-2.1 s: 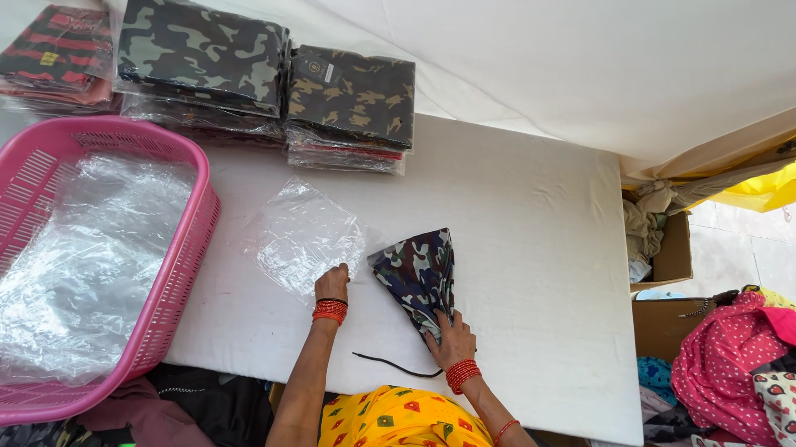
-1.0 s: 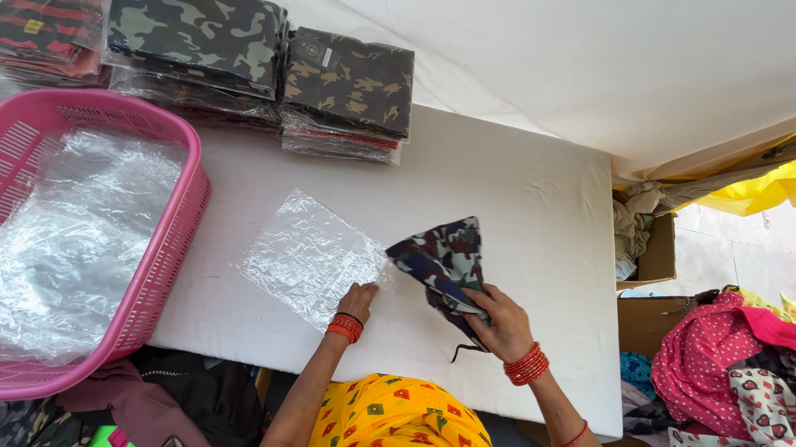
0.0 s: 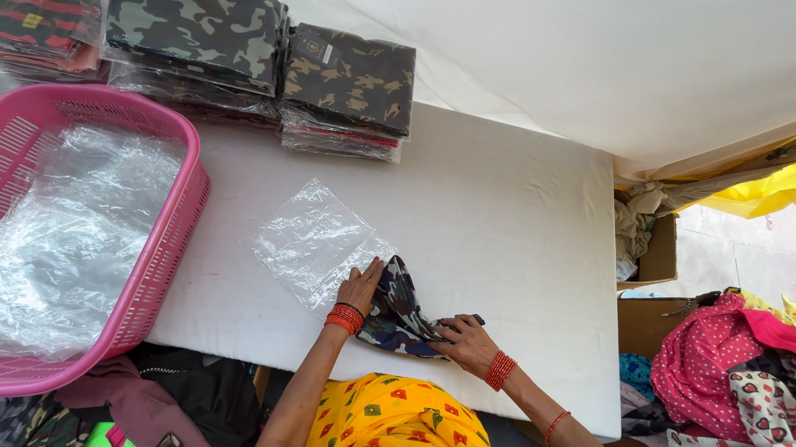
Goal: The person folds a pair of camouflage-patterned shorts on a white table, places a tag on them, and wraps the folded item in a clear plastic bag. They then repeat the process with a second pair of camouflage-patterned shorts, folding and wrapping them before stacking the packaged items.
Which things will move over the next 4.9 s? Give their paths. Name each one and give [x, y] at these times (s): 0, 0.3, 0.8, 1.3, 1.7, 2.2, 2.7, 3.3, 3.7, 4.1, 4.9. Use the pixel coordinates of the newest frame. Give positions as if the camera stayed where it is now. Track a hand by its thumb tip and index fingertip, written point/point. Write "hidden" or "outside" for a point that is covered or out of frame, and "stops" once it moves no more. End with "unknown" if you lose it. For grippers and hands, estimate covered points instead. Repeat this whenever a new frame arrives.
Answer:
green and navy camouflage shorts: [398, 313] [401, 316] [406, 296] [374, 291] [379, 281] [354, 281] [361, 295] [347, 293] [336, 275] stops
clear plastic bag: [320, 245] [328, 241] [318, 242] [335, 256] [380, 271] [354, 286] [361, 296] [347, 295] [338, 277] stops
left hand: [359, 298]/[381, 262] [366, 294]/[393, 254] [355, 312]/[374, 275] [392, 324]/[418, 288] [435, 353]/[458, 320] [412, 361]/[433, 321] [411, 368]/[428, 326] [398, 364]/[414, 330] [374, 366]/[400, 324] [370, 341]/[371, 334] [369, 351]/[377, 335]
right hand: [446, 349]/[431, 342] [450, 344]/[433, 342] [446, 333]/[438, 312] [424, 344]/[411, 328] [411, 327]/[405, 312] [390, 324]/[387, 293] [426, 340]/[435, 313] [408, 325]/[402, 317] [410, 296]/[391, 296] [399, 369]/[409, 352] [398, 327]/[395, 328]

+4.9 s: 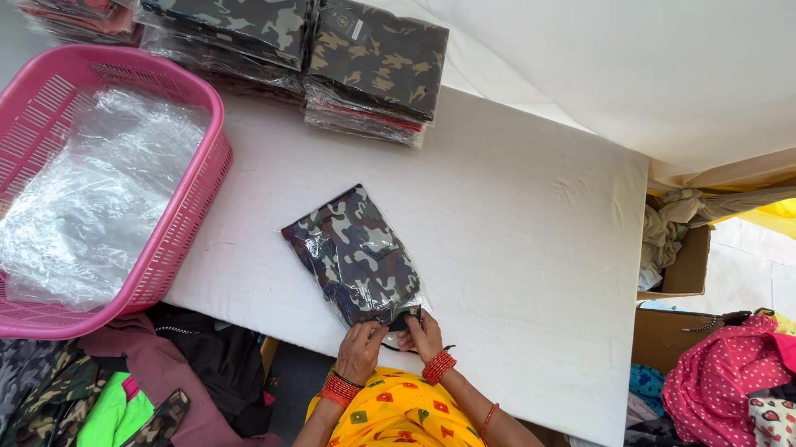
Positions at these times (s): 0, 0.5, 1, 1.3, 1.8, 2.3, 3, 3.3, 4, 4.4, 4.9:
green and navy camouflage shorts: [353, 257] [349, 254] [350, 250] [349, 253] [351, 255] [350, 256] [348, 258] [353, 253] [346, 258] [421, 262] [431, 262]
clear plastic bag: [356, 261] [351, 257] [352, 255] [351, 258] [354, 260] [353, 261] [351, 262] [357, 259] [350, 264] [422, 269] [430, 269]
left hand: [375, 340]/[385, 325] [377, 338]/[384, 318] [375, 344]/[385, 326] [377, 348]/[391, 331] [372, 347]/[384, 329] [377, 347]/[393, 326] [377, 352]/[397, 331] [371, 358]/[386, 323] [357, 345]/[336, 332] [374, 324]/[366, 300] [378, 323]/[372, 295]
right hand: [407, 319]/[404, 319] [380, 306]/[381, 281] [344, 310]/[367, 264] [362, 308]/[373, 287] [375, 316]/[367, 299] [408, 342]/[410, 336] [397, 280]/[405, 255] [437, 309]/[435, 303] [424, 287]/[420, 282] [465, 333]/[471, 321] [463, 343]/[480, 317]

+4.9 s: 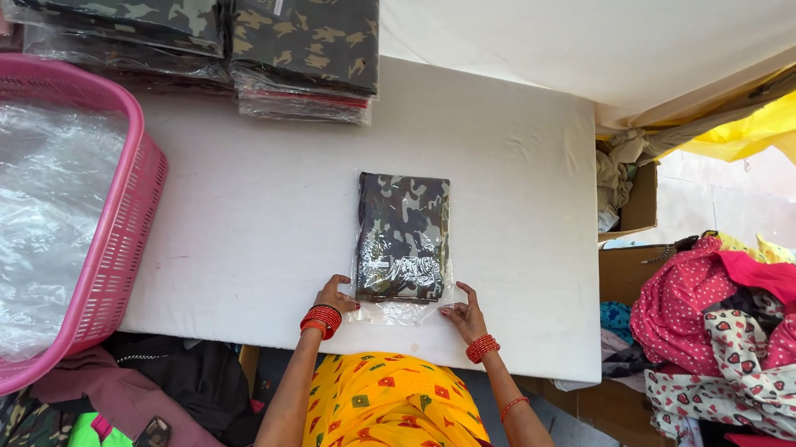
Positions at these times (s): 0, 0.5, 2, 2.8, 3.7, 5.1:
green and navy camouflage shorts: [402, 238] [405, 238] [392, 255] [380, 251] [384, 251] [362, 186]
clear plastic bag: [402, 246] [405, 247] [392, 255] [380, 251] [385, 251] [362, 185]
left hand: [359, 308]/[348, 282] [336, 295]/[337, 281] [318, 276]/[314, 277] [370, 262]/[356, 236] [343, 266]/[315, 253] [293, 198]/[297, 192]
right hand: [446, 312]/[458, 284] [457, 298]/[466, 282] [397, 335]/[395, 334] [393, 261]/[390, 249] [426, 230]/[433, 204] [422, 182]/[425, 171]

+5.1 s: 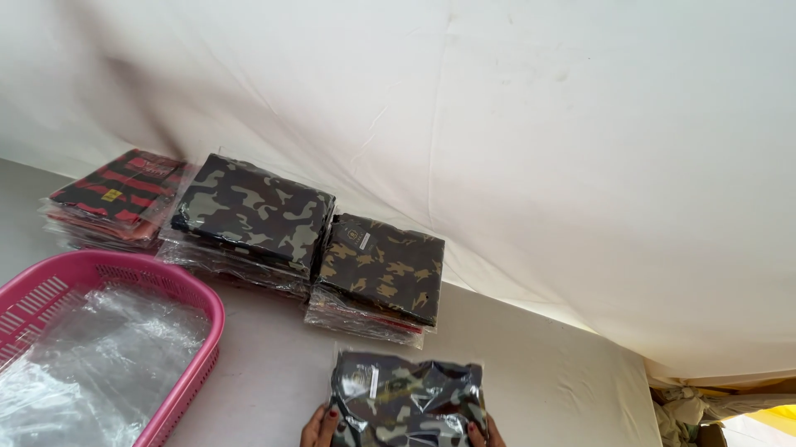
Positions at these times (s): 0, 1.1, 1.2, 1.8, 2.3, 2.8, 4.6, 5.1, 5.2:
green and navy camouflage shorts: [408, 402] [385, 255] [386, 256] [388, 257] [377, 255] stops
clear plastic bag: [408, 402] [385, 255] [386, 256] [388, 257] [377, 255] stops
left hand: [335, 402]/[340, 394] [372, 238]/[367, 213] [379, 244]/[378, 218] [365, 229]/[364, 206] [342, 267]/[328, 240] outside outside outside outside
right hand: [472, 409]/[474, 394] [431, 266]/[443, 248] [429, 264]/[438, 245] [429, 256]/[444, 238] [415, 407]/[427, 383] outside outside outside outside

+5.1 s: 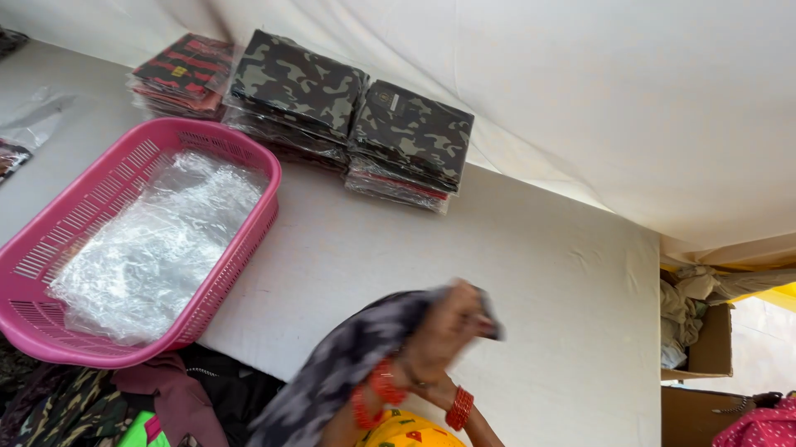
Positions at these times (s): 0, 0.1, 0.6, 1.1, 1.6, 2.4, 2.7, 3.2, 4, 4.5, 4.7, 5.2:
grey-purple camouflage shorts: [354, 354] [428, 330] [433, 315] [442, 302] [465, 357] [470, 353] [490, 357] [478, 347] [454, 355] [471, 340] [485, 346] [498, 350]
left hand: [482, 320]/[478, 319] [555, 404]/[563, 383] [370, 410]/[338, 362] [401, 334]/[383, 319] outside/[496, 436] [407, 337]/[433, 319] [430, 322]/[432, 306] [437, 403]/[441, 396] [401, 315]/[398, 306] [425, 313]/[433, 295] [430, 316]/[444, 311] [474, 334]/[477, 327]
right hand: [407, 389]/[404, 368] [418, 373]/[416, 359] [531, 383]/[534, 378] [470, 335]/[472, 329] [571, 361]/[575, 355] [516, 389]/[520, 377] [550, 381]/[566, 367] [497, 353]/[496, 343] [386, 446]/[380, 439] [427, 376]/[450, 325] [419, 374]/[464, 324] [467, 360]/[475, 335]

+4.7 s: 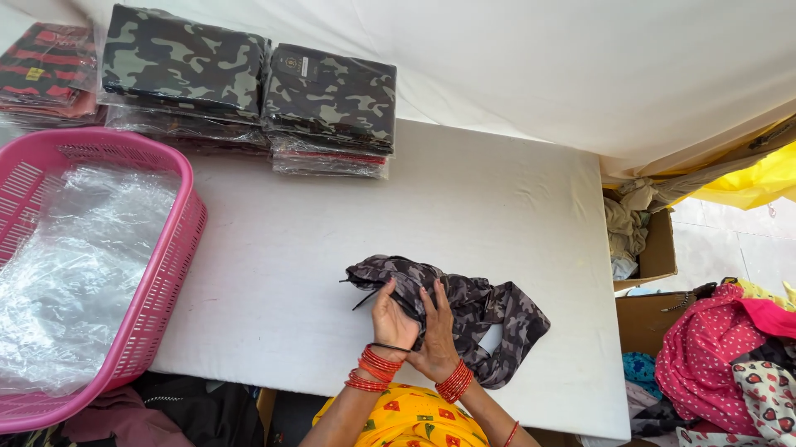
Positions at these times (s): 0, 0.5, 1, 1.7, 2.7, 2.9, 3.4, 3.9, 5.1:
grey-purple camouflage shorts: [448, 304] [462, 304] [451, 322] [435, 322] [457, 306] [464, 308] [451, 293] [366, 294] [384, 178]
left hand: [391, 287]/[404, 278] [435, 295]/[437, 287] [417, 275]/[414, 261] [353, 271]/[348, 274] [393, 317]/[403, 280] [396, 299]/[400, 286] [404, 257]/[402, 247] [285, 321]/[258, 304] [233, 101]/[233, 93]
right hand: [390, 347]/[423, 289] [436, 318]/[439, 293] [442, 317]/[428, 326] [460, 359]/[463, 326] [413, 309]/[412, 299] [416, 313]/[424, 302] [432, 300]/[445, 286] [462, 318]/[471, 301] [559, 211]/[564, 212]

